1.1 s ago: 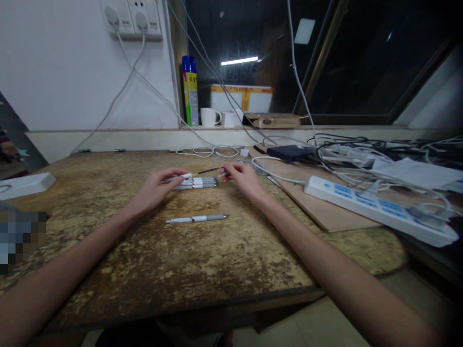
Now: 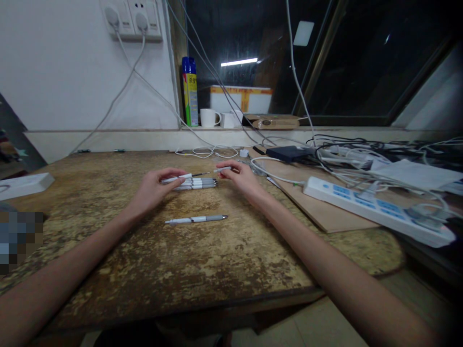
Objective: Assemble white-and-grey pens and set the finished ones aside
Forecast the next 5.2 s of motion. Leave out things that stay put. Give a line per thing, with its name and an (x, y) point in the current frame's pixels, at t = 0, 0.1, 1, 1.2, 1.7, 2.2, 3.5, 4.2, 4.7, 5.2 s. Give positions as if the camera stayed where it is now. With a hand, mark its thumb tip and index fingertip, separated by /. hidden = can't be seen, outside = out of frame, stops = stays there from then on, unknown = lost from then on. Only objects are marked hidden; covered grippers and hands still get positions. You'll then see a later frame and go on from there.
white-and-grey pen: (179, 177) (179, 177) (191, 182) (192, 182) (193, 183) (192, 182) (195, 185) (200, 195) (229, 171) (232, 171)
grey pen grip section: (223, 170) (221, 171) (206, 180) (206, 181) (208, 182) (207, 181) (208, 184) (196, 214) (223, 190) (223, 186)
left hand: (187, 179)/(188, 176) (187, 179)/(188, 176) (195, 186)/(197, 182) (195, 185)/(198, 182) (196, 186)/(199, 183) (196, 185)/(200, 183) (200, 188)/(197, 176) (206, 185)/(209, 183) (190, 174)/(193, 175) (192, 182)/(197, 183)
right hand: (222, 171)/(216, 167) (220, 172)/(215, 168) (205, 178)/(204, 180) (208, 178)/(205, 175) (209, 177)/(204, 176) (207, 179)/(203, 176) (204, 178)/(200, 181) (202, 168)/(202, 175) (239, 139)/(233, 149) (243, 136)/(237, 149)

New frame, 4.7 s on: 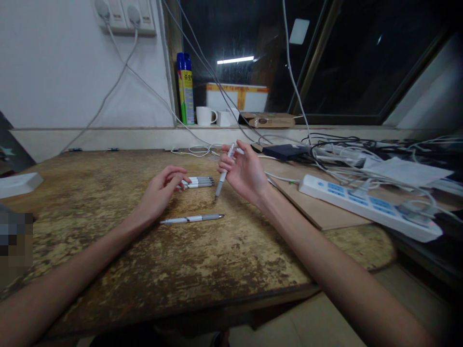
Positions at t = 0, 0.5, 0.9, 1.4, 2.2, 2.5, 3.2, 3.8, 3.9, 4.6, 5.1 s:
white-and-grey pen: (225, 170) (227, 170) (228, 168) (229, 167) (229, 168) (230, 167) (232, 164) (201, 182) (203, 185) (194, 207) (195, 219)
grey pen grip section: (219, 189) (219, 185) (220, 183) (221, 183) (222, 182) (222, 182) (223, 181) (219, 192) (218, 193) (213, 205) (213, 216)
left hand: (185, 174)/(188, 174) (188, 182)/(193, 182) (187, 181)/(193, 184) (187, 182)/(193, 186) (187, 182)/(193, 186) (188, 183)/(193, 186) (188, 183)/(193, 185) (198, 184)/(198, 180) (196, 182)/(196, 182) (176, 208)/(178, 211) (176, 215)/(179, 215)
right hand: (235, 137)/(228, 148) (238, 135)/(233, 148) (243, 135)/(233, 142) (242, 134)/(231, 142) (245, 134)/(232, 139) (245, 135)/(233, 137) (246, 131)/(236, 143) (197, 184)/(199, 181) (201, 177)/(202, 181) (213, 206)/(210, 207) (208, 205)/(210, 214)

